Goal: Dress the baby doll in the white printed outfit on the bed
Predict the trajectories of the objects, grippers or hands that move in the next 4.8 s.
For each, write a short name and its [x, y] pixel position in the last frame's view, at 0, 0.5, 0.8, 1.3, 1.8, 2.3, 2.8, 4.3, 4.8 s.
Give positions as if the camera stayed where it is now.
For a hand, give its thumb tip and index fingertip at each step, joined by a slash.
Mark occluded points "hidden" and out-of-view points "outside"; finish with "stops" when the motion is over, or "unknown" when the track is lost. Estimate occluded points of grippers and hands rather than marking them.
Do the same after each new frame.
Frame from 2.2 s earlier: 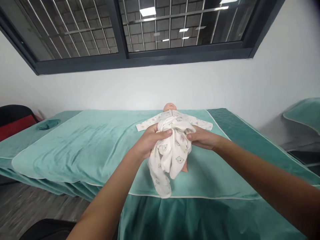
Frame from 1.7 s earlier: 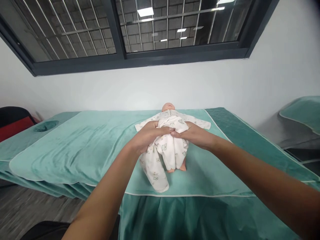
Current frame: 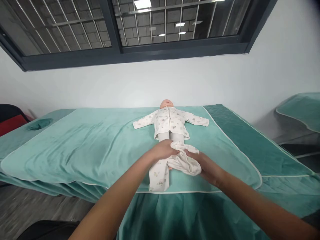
white printed baby pants: [174, 162] [175, 170] [176, 166] [173, 153] [171, 148] [172, 143] [175, 143] [171, 142] [171, 143]
left hand: [181, 153]/[181, 153] [183, 163]/[184, 161] [185, 162]/[185, 157] [179, 142]/[178, 142] [175, 133]/[174, 133] [172, 123]/[169, 128] [178, 136]/[173, 129] [167, 123]/[165, 123] [165, 122]/[165, 127]
right hand: [185, 151]/[177, 149] [184, 160]/[178, 156] [190, 154]/[186, 152] [189, 140]/[189, 141] [186, 135]/[186, 136] [171, 132]/[171, 133] [173, 121]/[173, 124] [170, 132]/[165, 129] [171, 140]/[163, 136]

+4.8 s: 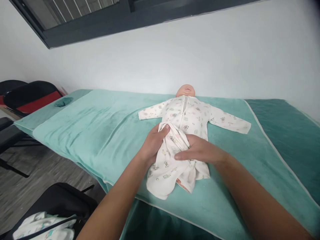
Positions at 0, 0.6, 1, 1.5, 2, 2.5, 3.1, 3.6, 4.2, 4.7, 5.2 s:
white printed baby pants: [175, 160] [174, 159] [184, 159] [179, 165] [180, 185] [173, 182] [174, 173] [173, 160] [178, 159] [179, 159] [176, 158]
left hand: [172, 125]/[173, 129] [174, 134]/[180, 136] [183, 148]/[184, 142] [175, 146]/[179, 143] [173, 194]/[170, 184] [158, 181]/[156, 170] [155, 156]/[158, 155] [160, 138]/[157, 136] [161, 138]/[158, 135] [157, 140]/[158, 145] [168, 135]/[169, 124]
right hand: [174, 157]/[165, 144] [174, 156]/[165, 144] [180, 136]/[173, 133] [172, 151]/[168, 146] [179, 164]/[173, 165] [171, 170]/[182, 171] [174, 165]/[172, 161] [174, 149]/[171, 149] [186, 136]/[184, 134] [194, 132]/[193, 134] [183, 135]/[186, 132]

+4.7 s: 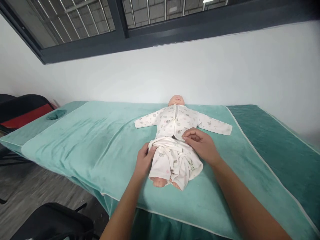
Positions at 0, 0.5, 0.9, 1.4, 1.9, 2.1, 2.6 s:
left hand: [154, 146]/[155, 151] [163, 141]/[164, 131] [160, 133]/[160, 128] [159, 128]/[161, 126] [139, 127]/[141, 134] [139, 133]/[139, 137] [156, 137]/[156, 140]
right hand: [185, 137]/[185, 138] [177, 140]/[179, 137] [180, 139]/[180, 138] [183, 131]/[186, 133] [227, 139]/[230, 132] [226, 146]/[223, 141] [191, 148]/[193, 152]

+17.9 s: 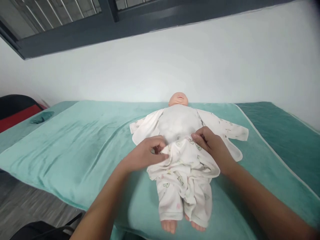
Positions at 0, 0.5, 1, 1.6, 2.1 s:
white printed baby pants: [184, 177] [181, 167] [182, 169] [181, 171] [182, 172]
left hand: [167, 154]/[160, 154] [155, 126]/[155, 123] [166, 130]/[166, 127] [170, 134]/[170, 126] [169, 135]/[170, 127]
right hand: [193, 134]/[198, 141] [208, 129]/[207, 132] [197, 129]/[201, 128] [196, 142]/[198, 137] [198, 140]/[198, 133]

